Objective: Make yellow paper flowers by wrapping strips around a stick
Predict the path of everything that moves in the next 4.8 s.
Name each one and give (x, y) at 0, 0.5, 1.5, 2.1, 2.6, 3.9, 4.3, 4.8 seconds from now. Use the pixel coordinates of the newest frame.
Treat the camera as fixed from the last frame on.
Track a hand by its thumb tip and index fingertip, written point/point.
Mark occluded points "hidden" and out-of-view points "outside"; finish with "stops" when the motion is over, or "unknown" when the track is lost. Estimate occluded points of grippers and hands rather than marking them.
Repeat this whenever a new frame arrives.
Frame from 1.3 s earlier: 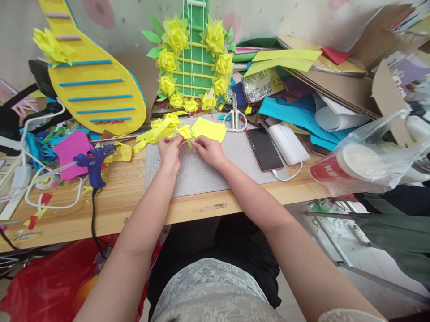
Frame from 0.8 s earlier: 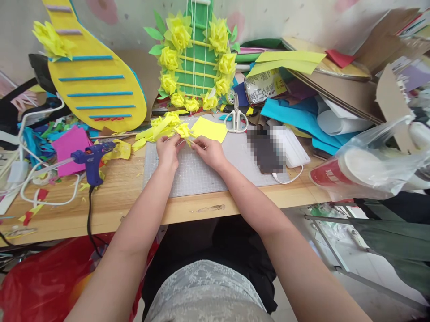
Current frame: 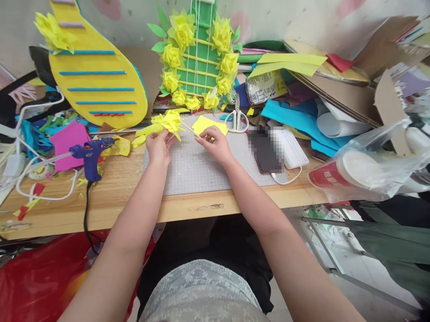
yellow paper flower: (171, 123) (197, 125) (198, 127) (197, 129) (193, 134) (195, 127) (190, 126) (188, 124)
thin wooden stick: (192, 131) (203, 120) (203, 121) (202, 123) (192, 126) (188, 135) stops
left hand: (168, 130)/(159, 133) (187, 131)/(183, 133) (198, 139)/(188, 131) (191, 135)/(186, 132) (189, 136)/(184, 128) (190, 135)/(184, 130) (183, 131)/(173, 129) (180, 130)/(170, 129)
right hand: (195, 140)/(199, 141) (202, 130)/(203, 132) (203, 130)/(204, 132) (201, 131)/(204, 134) (195, 136)/(198, 139) (197, 142)/(196, 143) (197, 141)/(197, 143) (197, 141)/(193, 140)

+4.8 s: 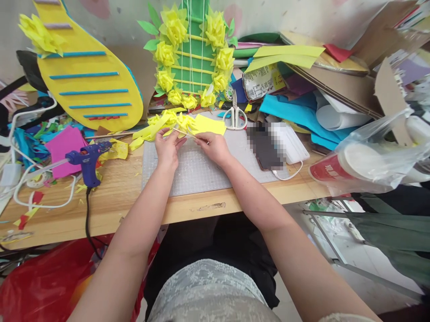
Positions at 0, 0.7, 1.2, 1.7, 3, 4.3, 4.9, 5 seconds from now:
yellow paper flower: (185, 123) (188, 124) (186, 123) (184, 127) (186, 128) (188, 130) (185, 132) (184, 132)
left hand: (178, 130)/(167, 129) (187, 133)/(171, 127) (180, 132)/(166, 130) (178, 129)/(165, 135) (182, 132)/(176, 130) (180, 132)/(175, 132) (178, 131)/(165, 132) (177, 130)/(165, 132)

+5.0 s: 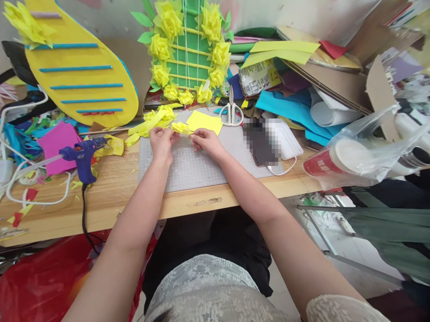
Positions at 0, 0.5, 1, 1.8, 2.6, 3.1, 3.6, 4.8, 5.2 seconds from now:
left hand: (173, 127)/(161, 129) (173, 127)/(169, 128) (173, 128)/(162, 130) (172, 130)/(163, 132) (180, 134)/(165, 130) (174, 128)/(166, 130) (173, 130)/(160, 131) (177, 132)/(166, 129) (176, 124)/(174, 126)

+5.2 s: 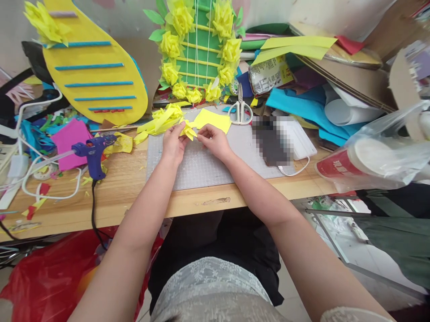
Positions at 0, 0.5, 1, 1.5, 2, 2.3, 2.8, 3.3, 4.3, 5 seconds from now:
yellow paper flower: (189, 131) (175, 122) (182, 126) (191, 131) (195, 130) (203, 119) stops
thin wooden stick: (195, 131) (197, 127) (214, 134) (213, 152) (214, 151) (217, 147) stops
left hand: (185, 121)/(182, 123) (171, 118)/(170, 119) (179, 116)/(178, 120) (195, 120)/(187, 123) (198, 120)/(192, 123) (189, 119)/(194, 124) (197, 126)/(195, 127) (201, 129)/(195, 128) (198, 131)/(191, 124) (199, 129)/(193, 125)
right hand: (196, 136)/(198, 136) (206, 127)/(207, 127) (211, 115)/(213, 124) (191, 138)/(199, 133) (194, 137)/(202, 132) (202, 130)/(209, 126) (202, 130)/(208, 125) (202, 130)/(208, 127) stops

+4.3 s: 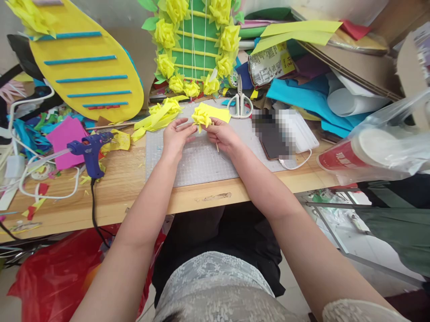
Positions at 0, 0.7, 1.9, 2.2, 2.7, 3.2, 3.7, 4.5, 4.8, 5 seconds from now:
yellow paper flower: (202, 117) (202, 116) (200, 118) (200, 117) (201, 117) (199, 116) (184, 110) (180, 106) (189, 107) (192, 108)
thin wooden stick: (216, 144) (216, 143) (215, 143) (215, 145) (215, 145) (215, 145) (213, 133) (189, 121) (193, 122) (196, 122)
left hand: (196, 126)/(189, 120) (197, 125)/(191, 120) (195, 121)/(193, 121) (193, 121)/(191, 119) (195, 124)/(191, 117) (191, 123)/(183, 119) (180, 119)/(173, 115) (180, 119)/(175, 114) (186, 122)/(180, 113) (191, 123)/(182, 113)
right hand: (199, 126)/(206, 123) (199, 126)/(205, 122) (196, 127)/(207, 122) (197, 128)/(203, 123) (196, 128)/(202, 122) (199, 128)/(205, 123) (212, 113)/(207, 113) (198, 116)/(204, 120) (200, 116)/(208, 122) (201, 116)/(209, 123)

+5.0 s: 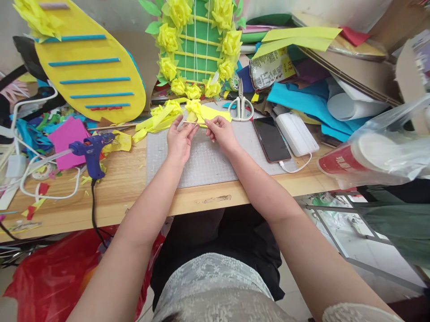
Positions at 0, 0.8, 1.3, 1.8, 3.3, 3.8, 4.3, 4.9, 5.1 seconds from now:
yellow paper flower: (193, 111) (188, 114) (186, 119) (186, 120) (189, 118) stops
thin wooden stick: (197, 124) (196, 128) (194, 130) stops
left hand: (192, 125)/(183, 115) (183, 123)/(175, 124) (182, 119)/(179, 122) (181, 115)/(181, 120) (186, 122)/(175, 123) (187, 122)/(175, 123) (186, 117)/(175, 121) stops
right hand: (203, 118)/(210, 125) (194, 124)/(200, 130) (193, 126)/(197, 135) (190, 132)/(197, 135) (193, 133)/(199, 134) (194, 133)/(198, 137) (196, 130)/(199, 135) (194, 131)/(199, 137) (193, 133)/(199, 136)

